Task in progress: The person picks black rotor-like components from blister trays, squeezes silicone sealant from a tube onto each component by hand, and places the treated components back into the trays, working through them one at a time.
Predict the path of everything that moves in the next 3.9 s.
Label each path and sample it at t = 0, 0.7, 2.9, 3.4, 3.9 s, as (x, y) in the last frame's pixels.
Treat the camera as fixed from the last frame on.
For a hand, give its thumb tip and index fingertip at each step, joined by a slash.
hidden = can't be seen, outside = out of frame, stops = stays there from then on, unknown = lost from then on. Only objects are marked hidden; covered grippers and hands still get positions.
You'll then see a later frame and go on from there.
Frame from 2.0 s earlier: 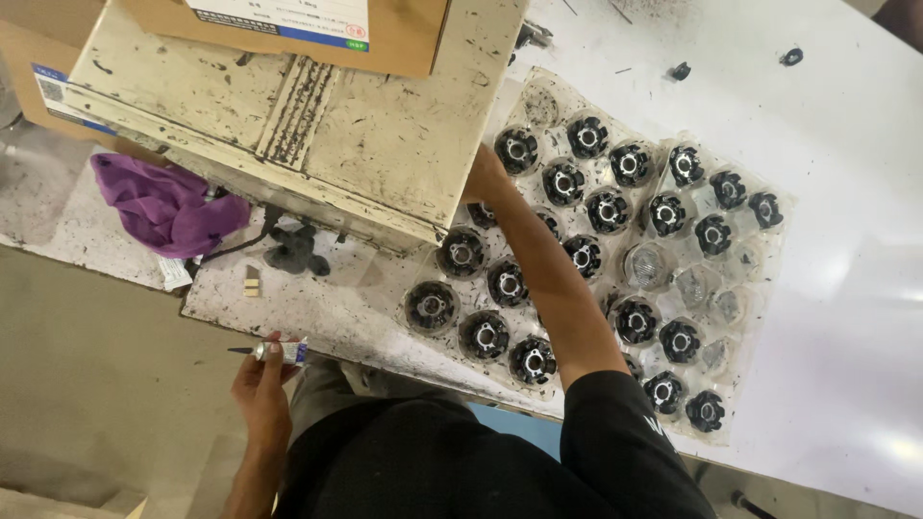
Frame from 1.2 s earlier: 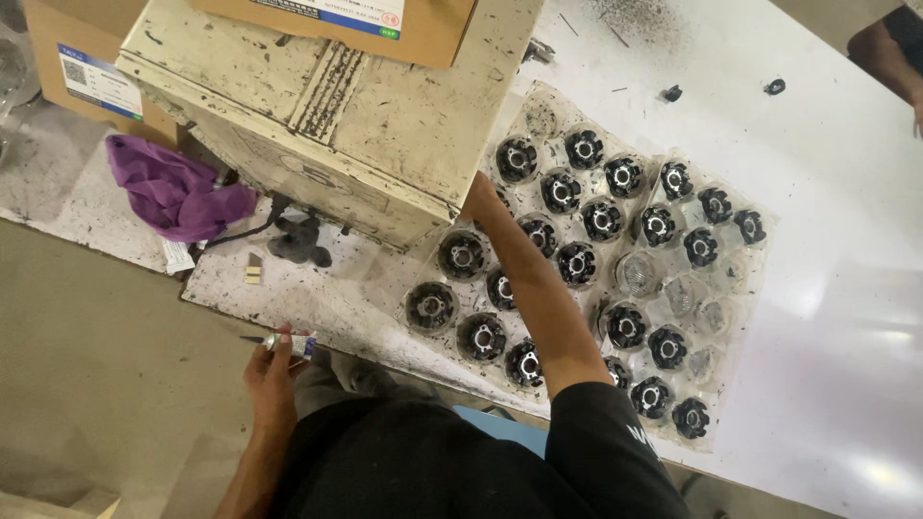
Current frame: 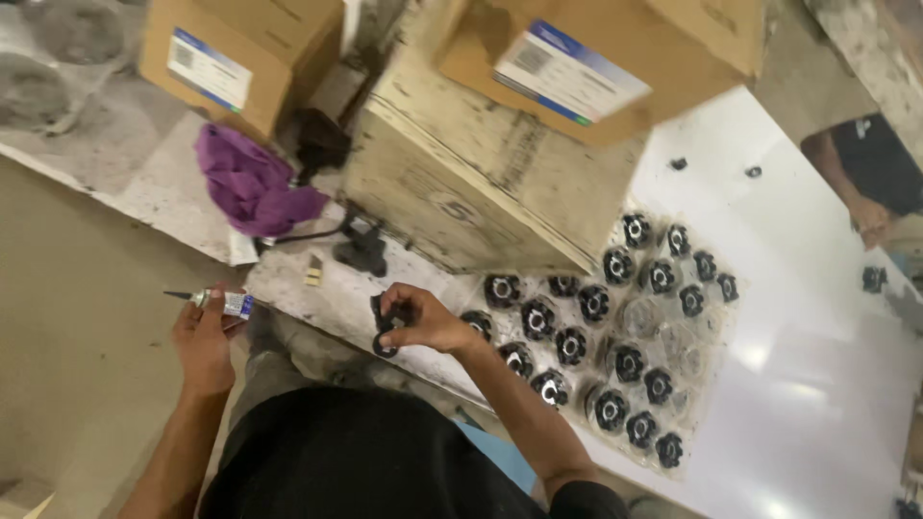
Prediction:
white and blue sealant tube: (222, 303) outside hidden hidden hidden
bunch of black components: (389, 324) (61, 4) hidden hidden hidden
left hand: (214, 295)/(224, 290) outside unknown
right hand: (384, 339)/(385, 310) (67, 46)/(93, 10) (501, 167)/(516, 115) (496, 166)/(497, 141) (530, 162)/(531, 152)

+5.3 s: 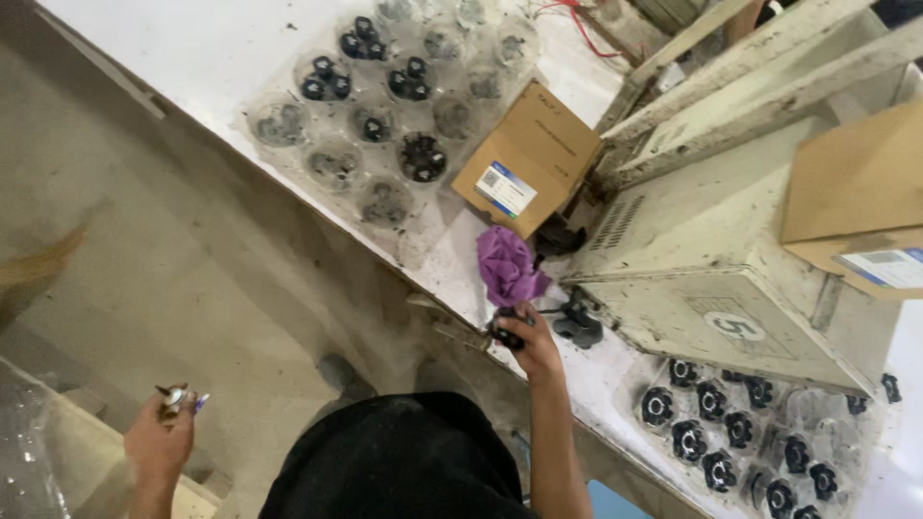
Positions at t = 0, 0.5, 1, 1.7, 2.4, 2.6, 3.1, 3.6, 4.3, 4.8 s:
white and blue sealant tube: (180, 401) (213, 267) (340, 175) (448, 267) (475, 127) (446, 78) (392, 68) (372, 59) (372, 61) (383, 69)
bunch of black components: (508, 329) (386, 204) (388, 210) (393, 217) stops
small round black component: hidden hidden hidden hidden (439, 51) (407, 37) (367, 36) (363, 49) (364, 57) (363, 76)
left hand: (197, 384)/(183, 381) (223, 270)/(217, 263) (342, 183)/(342, 179) (428, 180)/(440, 186) (430, 36)/(434, 24) (389, 26)/(412, 10) (359, 25)/outside (346, 39)/(352, 4) (349, 49)/(365, 19) (342, 57)/(365, 42)
right hand: (503, 320)/(517, 312) (362, 203)/(375, 195) (359, 199)/(367, 174) (442, 279)/(458, 277) (475, 146)/(493, 142) (442, 99)/(463, 95) (390, 86)/(406, 82) (372, 72)/(382, 72) (375, 73)/(380, 73) (381, 79)/(395, 84)

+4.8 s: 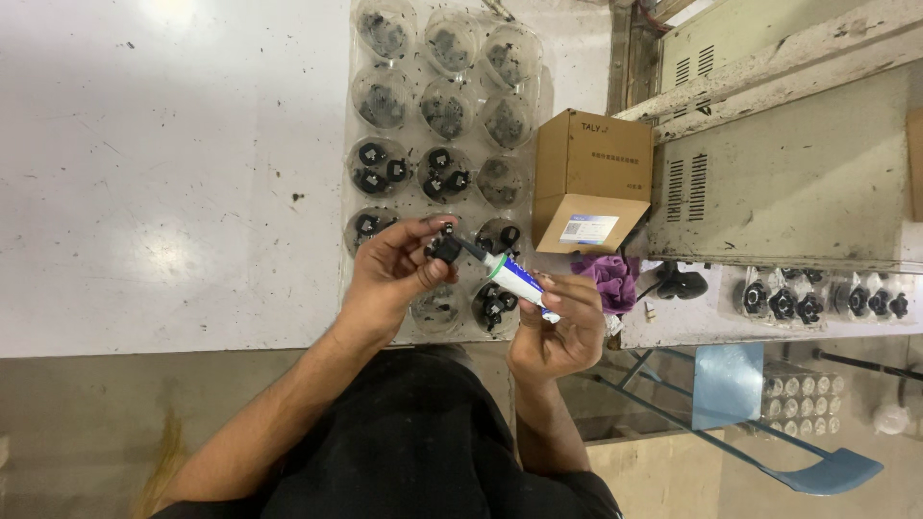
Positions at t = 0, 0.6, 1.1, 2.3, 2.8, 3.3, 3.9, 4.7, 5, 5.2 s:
white and blue sealant tube: (516, 280) (504, 278) (534, 274) (578, 312) (580, 314) (573, 301) (557, 334) stops
small round black component: (444, 247) (443, 249) (428, 236) hidden (437, 227) stops
small round black component: hidden hidden hidden hidden hidden (492, 249) (486, 268) (489, 279) stops
left hand: (442, 266)/(444, 228) (437, 266)/(454, 236) (430, 252)/(421, 223) (425, 232)/(441, 216) (483, 250)/(490, 245) (486, 268)/(479, 241) (487, 289)/(486, 246) (481, 296)/(487, 261) stops
right hand: (522, 291)/(546, 296) (510, 290)/(536, 296) (540, 288)/(563, 289) (583, 327)/(604, 327) (585, 328)/(601, 326) (578, 318)/(592, 310) (554, 351)/(587, 353) (551, 350)/(573, 363) stops

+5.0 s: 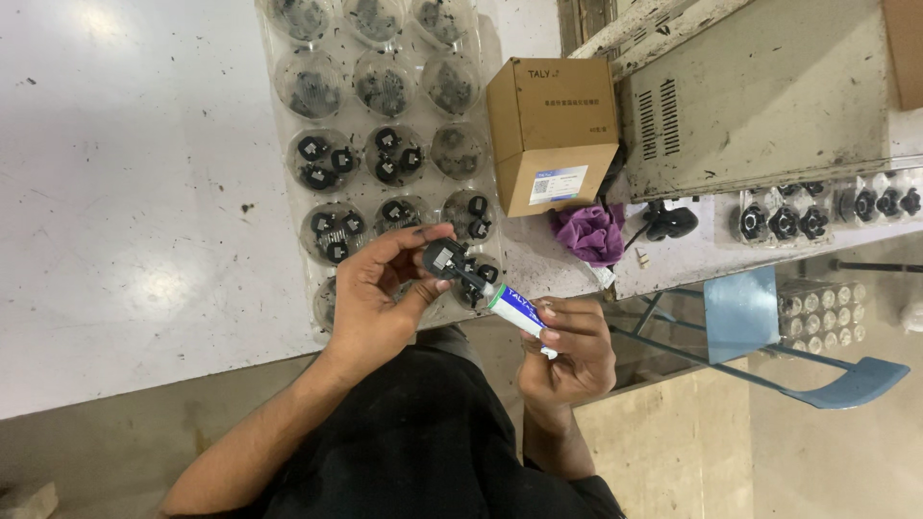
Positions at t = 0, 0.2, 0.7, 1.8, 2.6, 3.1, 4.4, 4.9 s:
white and blue sealant tube: (518, 311) (519, 311) (536, 302) (528, 278) (587, 234) (591, 227) (606, 233) (581, 227)
small round black component: (443, 258) (444, 256) (454, 271) (444, 257) (383, 244) (379, 241) (398, 240) (398, 240)
small round black component: hidden hidden hidden hidden hidden hidden (452, 262) (507, 200)
left hand: (441, 281)/(437, 242) (443, 280)/(433, 242) (453, 292)/(456, 250) (433, 272)/(439, 247) (407, 240)/(386, 235) (392, 249)/(363, 248) (452, 276)/(455, 246) (513, 212)/(498, 178)
right hand: (525, 320)/(550, 330) (525, 319)/(548, 330) (541, 317)/(570, 321) (536, 291)/(563, 292) (596, 245)/(619, 236) (601, 240)/(623, 229) (618, 241)/(635, 228) (583, 238)/(611, 229)

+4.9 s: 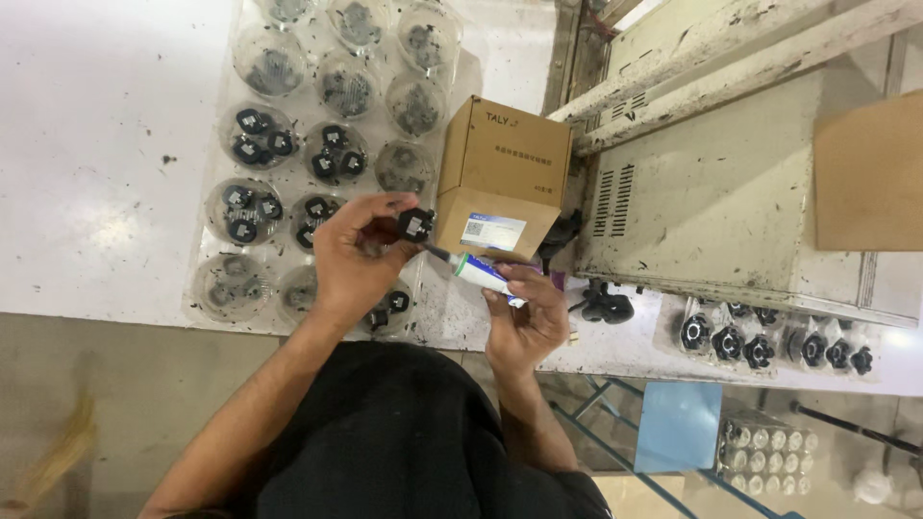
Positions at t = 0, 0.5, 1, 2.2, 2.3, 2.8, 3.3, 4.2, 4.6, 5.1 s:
white and blue sealant tube: (485, 275) (474, 245) (468, 235) (477, 248) (476, 247) (478, 246) (522, 253) (534, 273) (512, 262) (456, 238)
small round black component: (415, 225) (409, 204) (408, 196) (418, 228) (415, 227) (407, 227) (378, 233) hidden hidden hidden
small round black component: hidden hidden hidden hidden hidden hidden (400, 254) (388, 232) (380, 215) (392, 196)
left hand: (421, 240)/(410, 200) (413, 220)/(404, 188) (410, 215)/(407, 178) (412, 242)/(422, 214) (410, 242)/(420, 214) (402, 237)/(408, 212) (371, 242)/(371, 222) (400, 261)/(404, 253) (391, 229)/(369, 202) (398, 213)/(387, 179)
right hand: (485, 288)/(512, 285) (480, 258)/(502, 258) (473, 247)/(496, 251) (480, 258)/(507, 264) (479, 259)/(507, 265) (484, 260)/(508, 258) (528, 268)/(551, 267) (541, 289)/(563, 291) (516, 280)/(539, 273) (462, 253)/(485, 251)

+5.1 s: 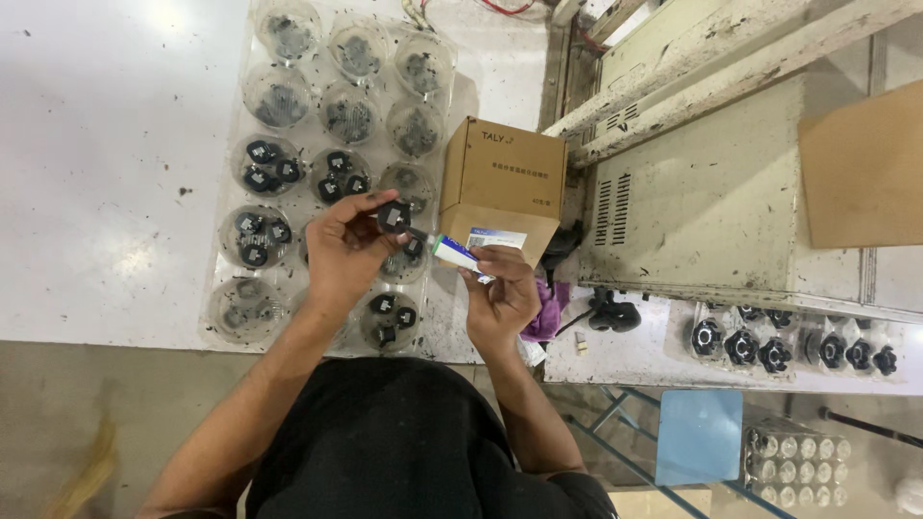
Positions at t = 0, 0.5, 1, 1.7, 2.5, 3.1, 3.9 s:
white and blue sealant tube: (457, 254) (454, 253) (459, 257) (456, 256) (459, 264) (481, 265) (491, 278)
small round black component: (394, 216) (393, 222) (400, 226) (399, 235) (402, 251) (385, 243) (386, 270)
left hand: (401, 232)/(389, 200) (401, 239)/(393, 208) (406, 244)/(400, 210) (401, 247)/(398, 215) (393, 261)/(407, 243) (391, 258)/(378, 233) (398, 281)/(371, 274)
right hand: (464, 268)/(486, 265) (463, 267)/(482, 266) (467, 269)/(486, 272) (463, 268)/(483, 265) (466, 275)/(488, 277) (484, 278)/(507, 279) (495, 293)/(516, 293)

